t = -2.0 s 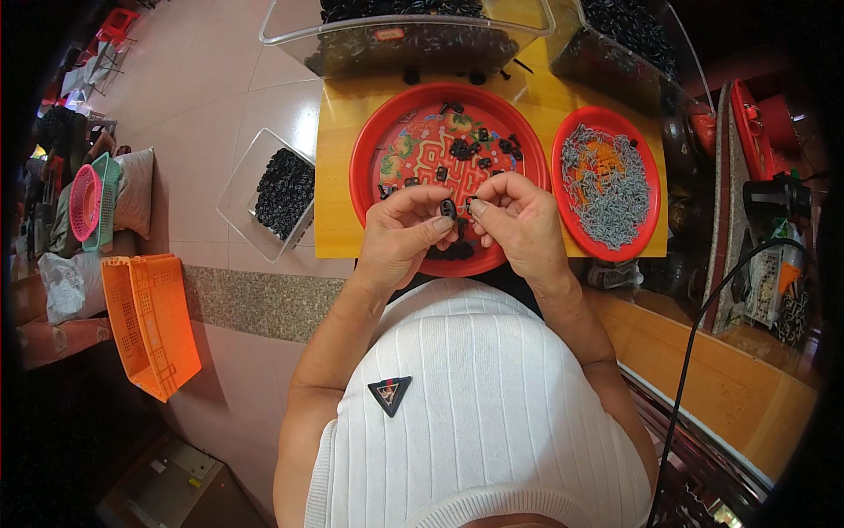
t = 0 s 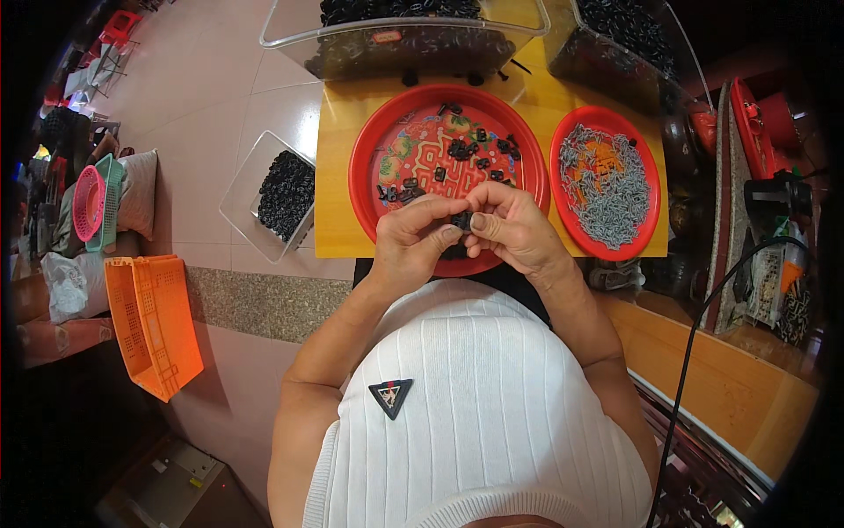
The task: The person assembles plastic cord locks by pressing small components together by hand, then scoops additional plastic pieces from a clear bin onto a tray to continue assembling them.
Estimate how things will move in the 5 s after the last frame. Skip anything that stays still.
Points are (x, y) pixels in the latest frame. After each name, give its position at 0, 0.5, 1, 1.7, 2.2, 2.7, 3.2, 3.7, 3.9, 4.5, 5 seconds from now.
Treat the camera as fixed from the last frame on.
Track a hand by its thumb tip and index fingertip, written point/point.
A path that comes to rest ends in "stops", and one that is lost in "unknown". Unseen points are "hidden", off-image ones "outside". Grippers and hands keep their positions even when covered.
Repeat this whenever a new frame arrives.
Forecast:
black cord lock housing: (459, 219) (463, 203) (468, 204) hidden hidden hidden hidden hidden hidden hidden hidden
black cord lock plunger: hidden hidden hidden hidden hidden hidden (486, 167) (485, 184) (485, 186) (464, 201) (463, 205)
left hand: (460, 231)/(466, 206) (461, 216)/(462, 185) (459, 225)/(460, 196) (421, 219)/(417, 201) (381, 153)/(380, 147) (397, 159)/(399, 146) (396, 158)/(404, 144) (421, 150)/(425, 139) (428, 169)/(431, 158) (437, 196)/(441, 190) (446, 201)/(450, 197)
right hand: (475, 217)/(466, 207) (484, 195)/(473, 194) (483, 201)/(478, 207) (476, 152)/(470, 140) (481, 156)/(471, 140) (483, 160)/(477, 143) (494, 165)/(495, 158) (488, 182)/(483, 178) (489, 184)/(484, 182) (465, 208)/(466, 199) (463, 210)/(465, 202)

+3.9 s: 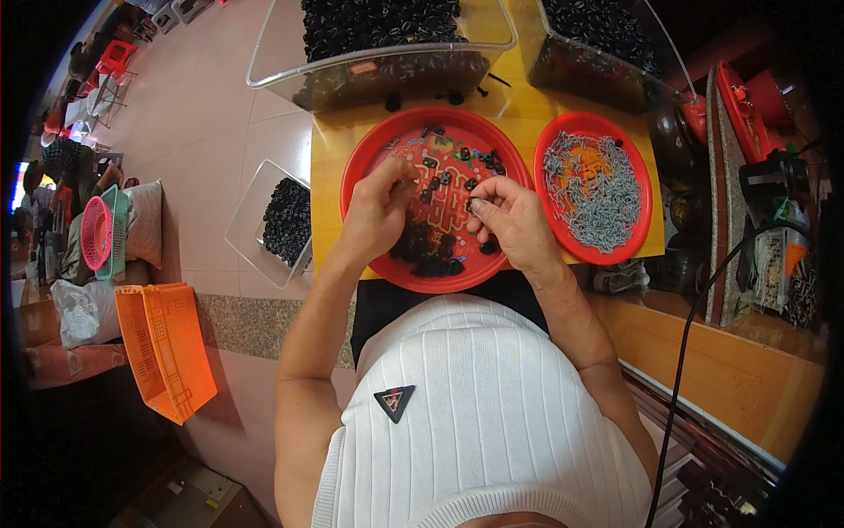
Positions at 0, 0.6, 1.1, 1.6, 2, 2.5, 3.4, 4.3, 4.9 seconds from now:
black cord lock plunger: (471, 205) (449, 222) (448, 225) (457, 229) (514, 207) (519, 212) (504, 216) (461, 227) (461, 233)
small metal spring: hidden (436, 220) (440, 225) (452, 231) (505, 207) (511, 214) (496, 218) (453, 230) (454, 236)
black cord lock housing: hidden hidden hidden hidden hidden hidden (459, 224) (432, 229) (440, 234)
left hand: (415, 193)/(417, 181) (422, 218)/(425, 213) (431, 222)/(434, 219) (448, 229)/(452, 228) (437, 200)/(436, 185) (461, 187)/(472, 174) (459, 233)/(461, 217) (429, 239)/(429, 214) (440, 247)/(443, 218)
right hand: (474, 202)/(470, 200) (449, 228)/(451, 219) (449, 230)/(450, 222) (458, 233)/(459, 231) (516, 209)/(515, 205) (523, 212)/(520, 209) (508, 212)/(505, 208) (463, 228)/(463, 225) (464, 233)/(466, 230)

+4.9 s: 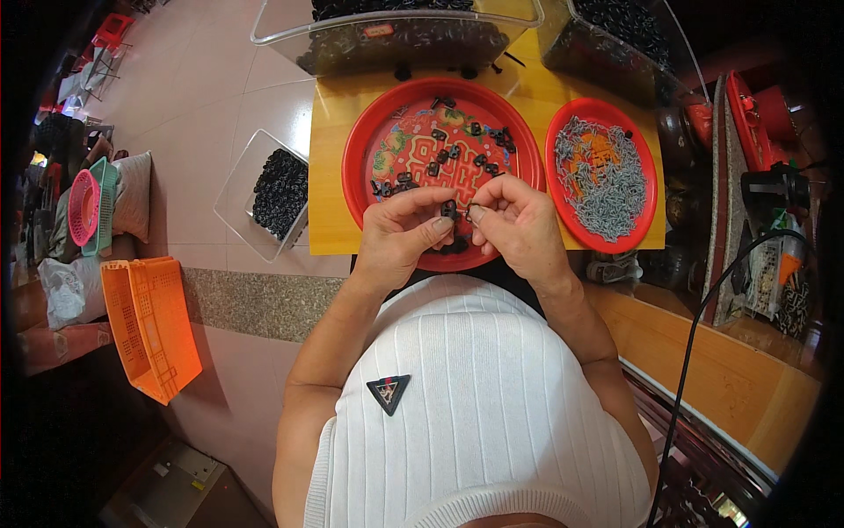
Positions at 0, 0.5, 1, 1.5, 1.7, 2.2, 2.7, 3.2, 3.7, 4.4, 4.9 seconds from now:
black cord lock plunger: (471, 209) (472, 209) (468, 210) (465, 210) (461, 208) (466, 218) (471, 208) (487, 177) hidden hidden hidden
black cord lock housing: (448, 209) (451, 209) (456, 211) (455, 210) (453, 208) (458, 217) (463, 208) (482, 180) hidden hidden hidden
bunch of black plastic pieces: (451, 246) (451, 246) (451, 246) (451, 246) (451, 246) (451, 246) (451, 246) (451, 246) (451, 246) (441, 238) (489, 203)
left hand: (448, 223)/(452, 192) (450, 221)/(455, 193) (455, 224)/(458, 197) (456, 222)/(460, 197) (453, 219)/(458, 194) (457, 226)/(463, 203) (459, 220)/(461, 191) (434, 220)/(429, 185) (346, 192)/(332, 178) stops
right hand: (473, 209)/(475, 206) (473, 209)/(475, 204) (470, 210)/(471, 208) (468, 210)/(468, 206) (468, 208)/(466, 202) (471, 214)/(465, 209) (482, 200)/(471, 201) (496, 182)/(492, 180) (508, 166)/(505, 150) (460, 240)/(449, 236) (506, 181)/(499, 170)

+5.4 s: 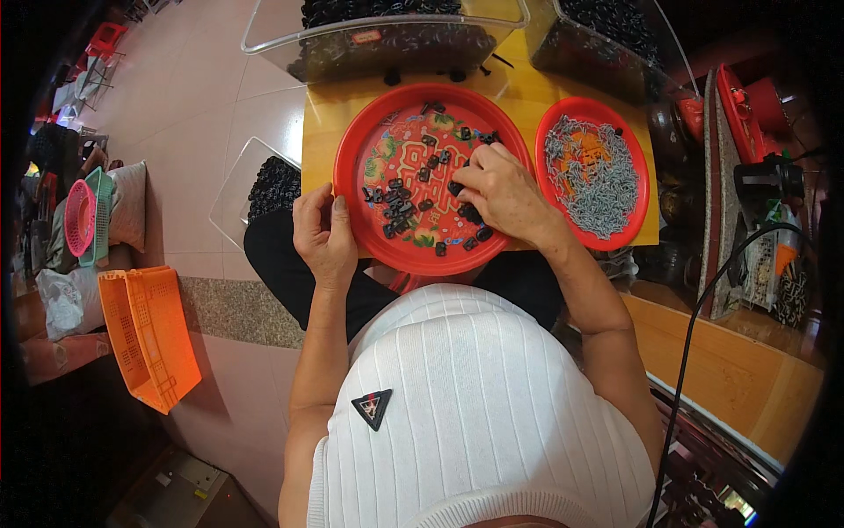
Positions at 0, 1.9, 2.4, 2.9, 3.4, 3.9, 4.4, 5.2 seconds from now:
black cord lock plunger: hidden (463, 191) (440, 201) (439, 205) (443, 211) (498, 188) (488, 200) (453, 198)
small metal spring: hidden hidden (421, 193) (428, 201) (436, 211) (490, 190) (480, 201) (445, 200)
left hand: (342, 198)/(332, 187) (416, 190)/(423, 174) (408, 192)/(411, 192) (416, 199)/(421, 196) (428, 208)/(428, 206) (401, 189)/(401, 178) (440, 208)/(445, 199) (435, 214)/(436, 199)
right hand: (469, 195)/(464, 179) (464, 194)/(460, 188) (447, 206)/(446, 199) (439, 210)/(440, 204) (441, 215)/(443, 212) (498, 190)/(498, 187) (490, 203)/(488, 199) (460, 200)/(457, 195)

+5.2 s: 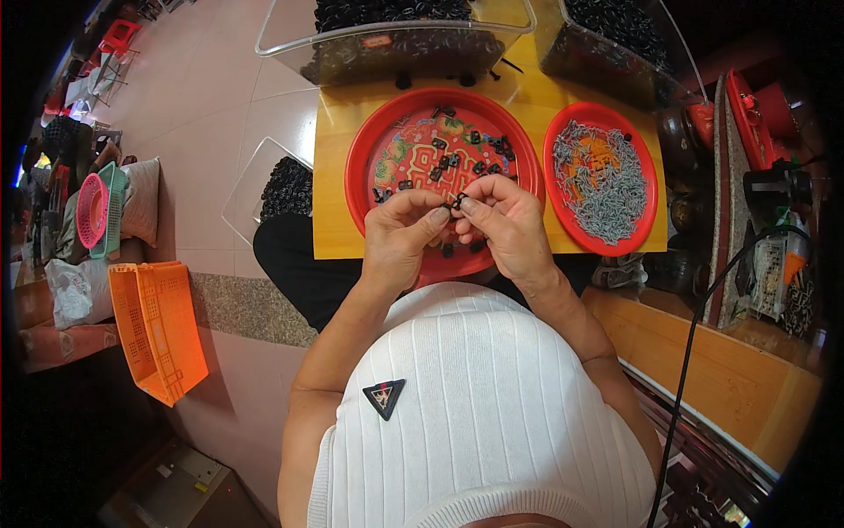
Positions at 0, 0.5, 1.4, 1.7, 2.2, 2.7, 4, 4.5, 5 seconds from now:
black cord lock plunger: (460, 201) (468, 207) (464, 215) (463, 216) (459, 221) (456, 217) hidden hidden hidden
left hand: (442, 216)/(443, 201) (430, 214)/(432, 191) (446, 228)/(447, 203) (451, 228)/(453, 204) (448, 230)/(451, 205) (449, 224)/(455, 203) (400, 220)/(398, 200) (403, 219)/(399, 200) (383, 174)/(382, 160)
right hand: (467, 202)/(464, 197) (472, 205)/(471, 201) (467, 215)/(468, 211) (464, 218)/(467, 214) (462, 218)/(462, 210) (456, 215)/(454, 214) (508, 212)/(504, 201) (484, 206)/(487, 197) (485, 202)/(479, 194)

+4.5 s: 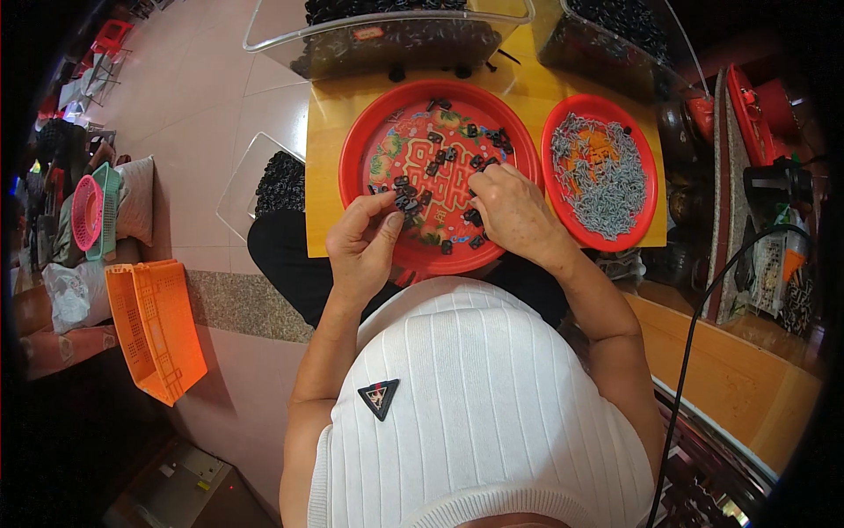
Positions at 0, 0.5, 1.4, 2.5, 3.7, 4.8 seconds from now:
black cord lock plunger: hidden hidden hidden (446, 201) (444, 198) (538, 165)
small metal spring: hidden hidden hidden (420, 195) (435, 199) (530, 162)
left hand: (398, 215)/(394, 196) (378, 170)/(376, 155) (402, 138)/(395, 133) (410, 200)/(410, 191) (422, 197)/(426, 191) (471, 206)/(473, 192)
right hand: (482, 200)/(485, 191) (483, 197)/(476, 189) (476, 194)/(472, 188) (449, 205)/(446, 198) (445, 201)/(442, 195) (544, 165)/(539, 161)

